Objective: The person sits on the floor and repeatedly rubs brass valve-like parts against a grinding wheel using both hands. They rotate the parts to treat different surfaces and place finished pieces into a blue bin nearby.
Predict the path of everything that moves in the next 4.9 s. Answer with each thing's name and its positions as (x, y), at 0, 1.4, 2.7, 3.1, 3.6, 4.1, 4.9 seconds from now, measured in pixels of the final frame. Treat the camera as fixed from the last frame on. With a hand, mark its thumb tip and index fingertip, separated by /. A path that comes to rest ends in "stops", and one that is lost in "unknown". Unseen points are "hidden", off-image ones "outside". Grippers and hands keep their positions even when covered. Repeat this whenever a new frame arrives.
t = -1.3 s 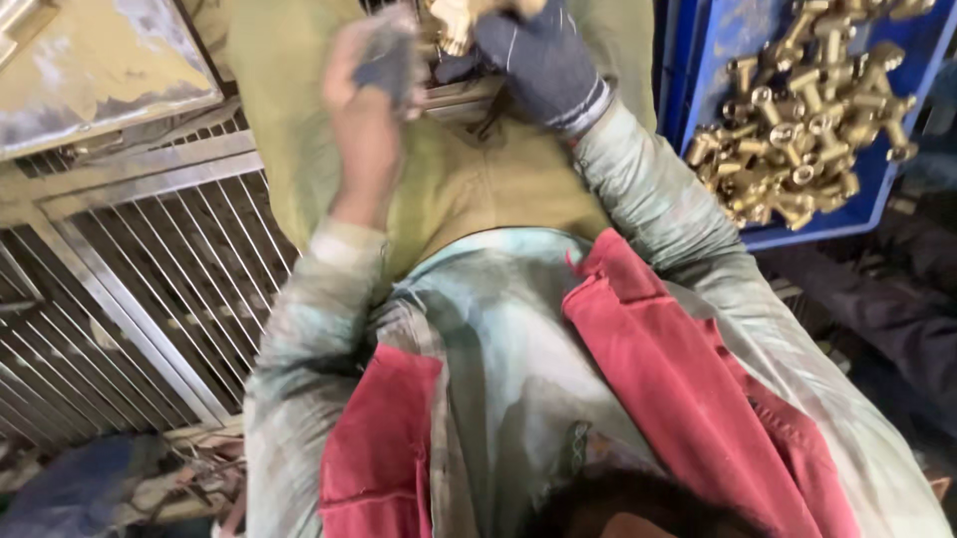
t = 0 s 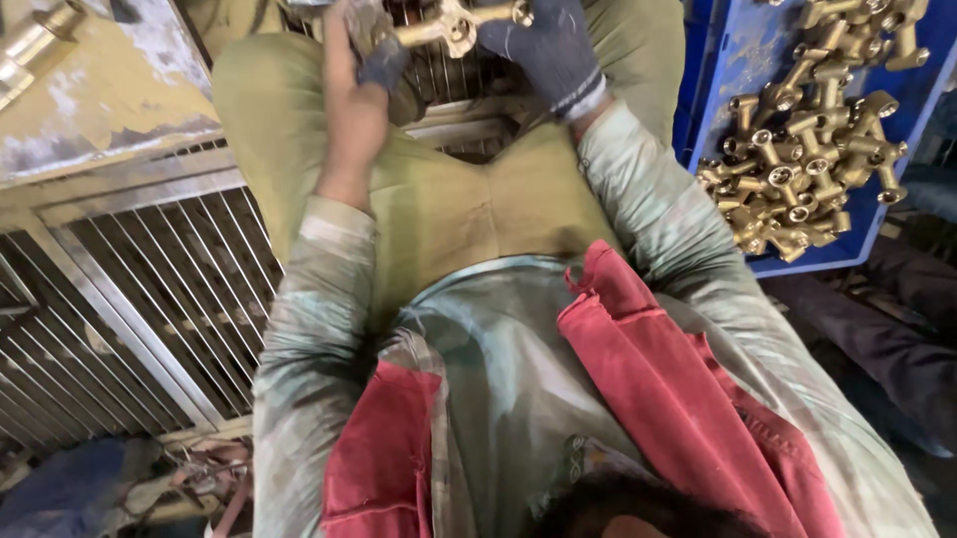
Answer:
brass cross-shaped valve body: (456, 25) (449, 25) (484, 69) (455, 41) (434, 31) (449, 24) (461, 36)
left hand: (383, 65)/outside (379, 52)/(371, 9) (396, 75)/(387, 43) (380, 74)/(366, 15) (356, 40)/(361, 20) (376, 52)/outside (338, 47)/(350, 27)
right hand: (488, 43)/(487, 25) (472, 40)/(482, 17) (511, 81)/(530, 28) (472, 42)/(477, 33) (467, 30)/(475, 44) unknown

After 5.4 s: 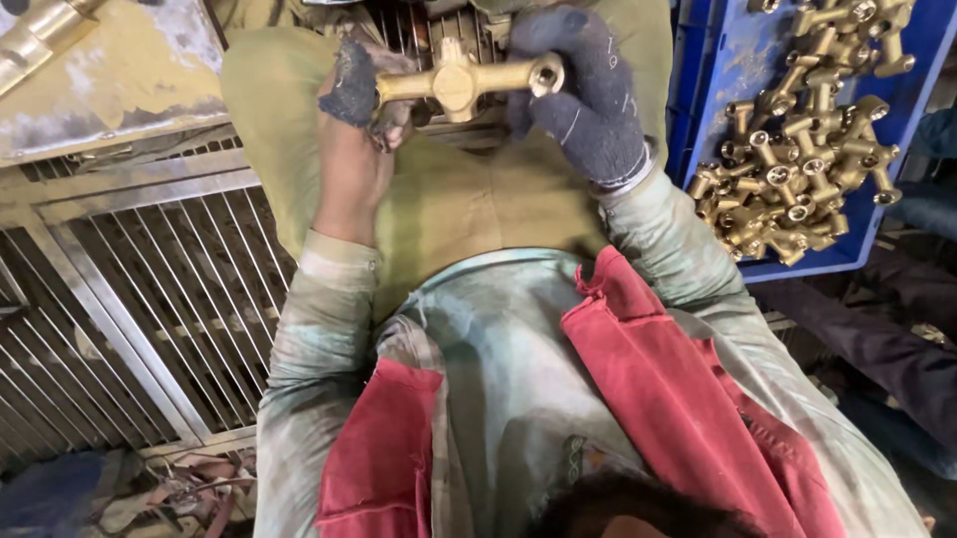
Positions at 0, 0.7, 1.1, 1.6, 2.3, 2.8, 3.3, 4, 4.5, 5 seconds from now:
brass cross-shaped valve body: (455, 81) (488, 48) (458, 31) (472, 54) (464, 38) (441, 16) (455, 12) (442, 10) (466, 29) (424, 46)
left hand: (362, 64)/(388, 64) (460, 103)/(455, 73) (449, 105)/(454, 69) (391, 49)/(389, 10) (411, 35)/(417, 29) (385, 30)/(380, 8) (397, 36)/outside (382, 16)/outside (432, 79)/(377, 18) (408, 110)/(382, 58)
right hand: (540, 88)/(529, 45) outside outside (537, 103)/(551, 25) (518, 38)/(521, 10) outside/(502, 3) (539, 23)/outside outside/(494, 4) (540, 2)/(529, 13) (458, 15)/(447, 3)

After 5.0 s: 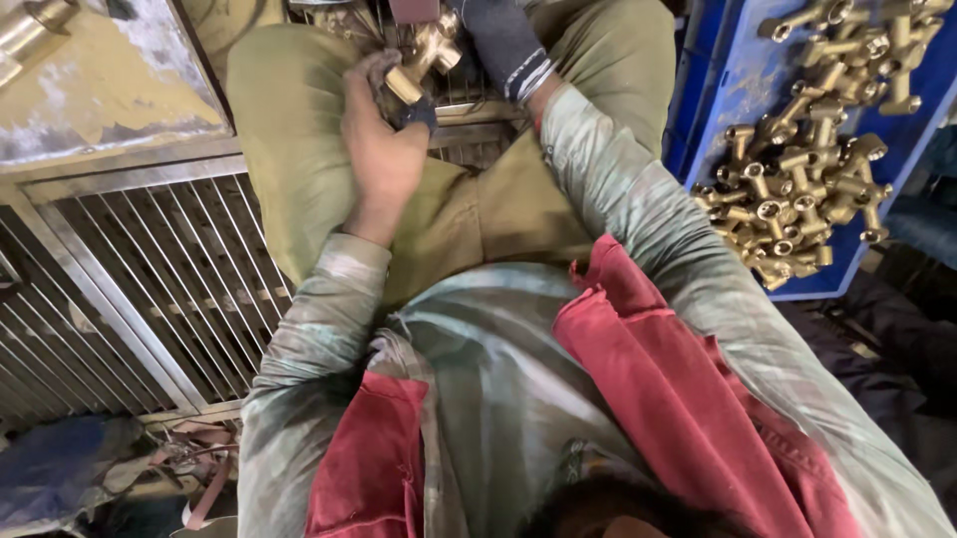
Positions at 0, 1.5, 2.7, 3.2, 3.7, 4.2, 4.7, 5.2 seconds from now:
brass cross-shaped valve body: (432, 48) (452, 38) (497, 141) (442, 45) (447, 57) (482, 62) (498, 122) (470, 46)
left hand: (413, 116)/(388, 62) (371, 58)/(359, 18) (431, 175)/(445, 125) (406, 65)/(410, 46) (407, 68)/(409, 39) (399, 105)/(406, 66) (401, 120)/(425, 108) (419, 28)/(429, 15)
right hand: (468, 16)/(457, 3) (491, 37)/(487, 35) (513, 172)/(534, 127) (459, 63)/(467, 56) (455, 65)/(472, 58) (508, 101)/(527, 69) (566, 117)/(568, 81) (517, 88)/(536, 29)

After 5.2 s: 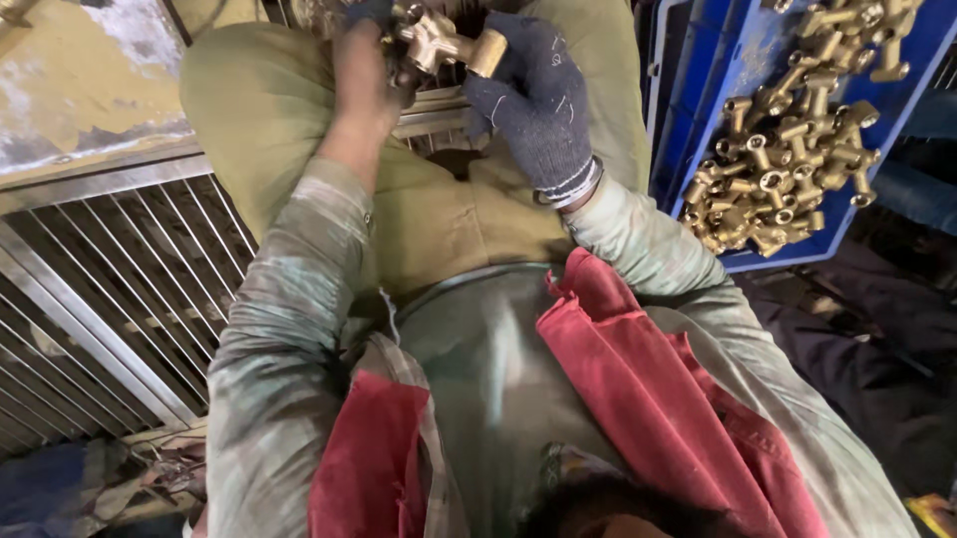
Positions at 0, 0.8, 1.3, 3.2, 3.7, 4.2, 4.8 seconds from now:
brass cross-shaped valve body: (432, 42) (424, 13) (425, 31) (394, 32) (405, 27) (440, 63) (405, 31)
left hand: (379, 22)/(389, 7) (359, 20)/outside (359, 65)/outside (354, 60)/(327, 31) (348, 65)/(324, 14) (321, 98)/(306, 42) (321, 53)/(317, 17)
right hand: (481, 88)/(498, 28) (486, 9)/(482, 16) (504, 41)/(494, 34) (416, 17)/outside (450, 15)/(445, 9) (497, 68)/(498, 28) (440, 25)/(436, 18)

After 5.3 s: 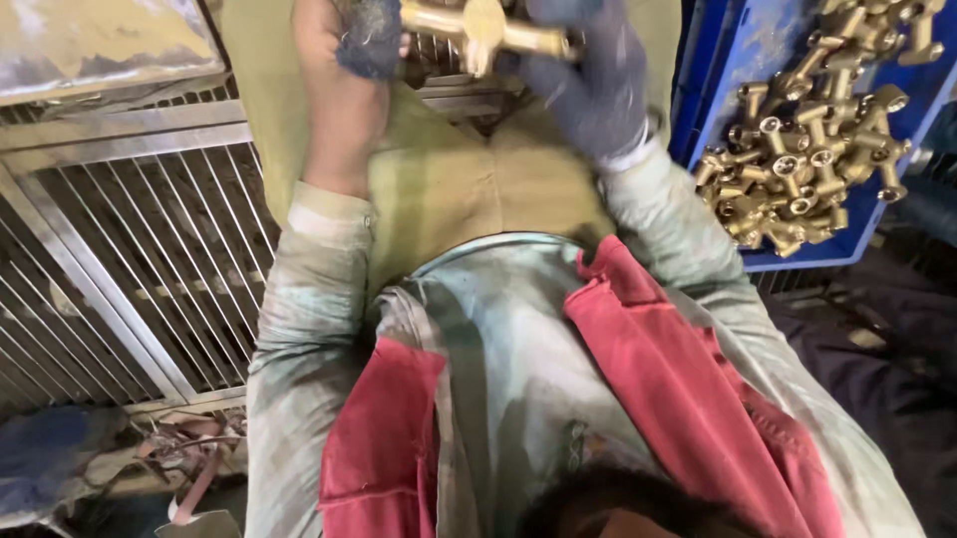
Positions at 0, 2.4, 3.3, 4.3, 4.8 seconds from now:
brass cross-shaped valve body: hidden hidden (474, 86) (506, 93) (463, 19)
left hand: (401, 35)/outside (265, 51)/(265, 34) (447, 124)/(458, 123) (442, 120)/(462, 65) (423, 36)/(428, 11)

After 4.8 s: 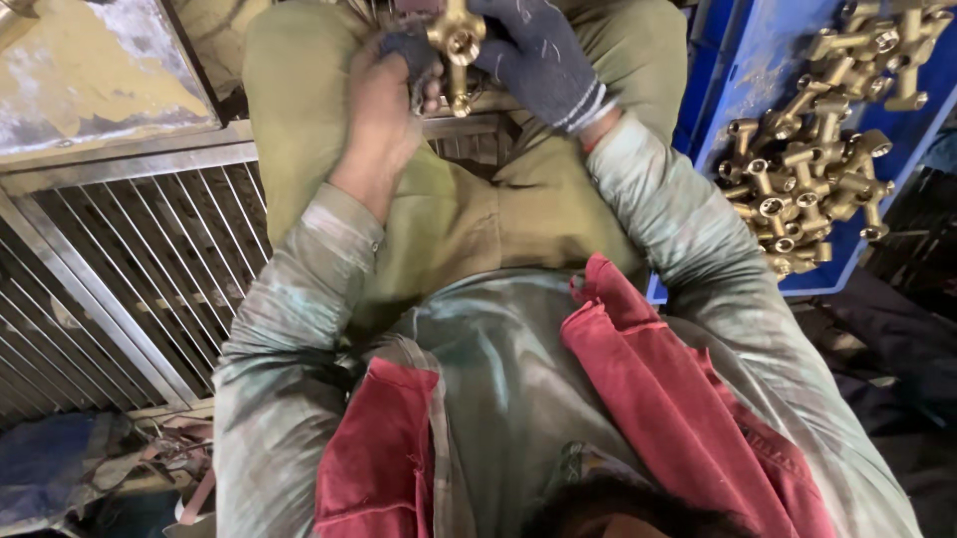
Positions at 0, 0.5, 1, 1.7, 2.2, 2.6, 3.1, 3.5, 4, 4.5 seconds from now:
brass cross-shaped valve body: (456, 34) (456, 23) (496, 53) (433, 19) outside (485, 24) (463, 24) (460, 39) (448, 11) outside
left hand: (414, 50)/(420, 23) (409, 58)/(406, 24) (435, 108)/(451, 80) outside (373, 22)/outside (426, 44)/(391, 9) (386, 5)/(406, 7) (401, 11)/(438, 14) (382, 13)/(408, 13) outside
right hand: (476, 51)/(473, 6) (472, 39)/(472, 29) (511, 74)/(514, 53) outside/(509, 5) outside outside/(517, 5) (525, 7)/(513, 22) (498, 52)/(507, 32) outside outside

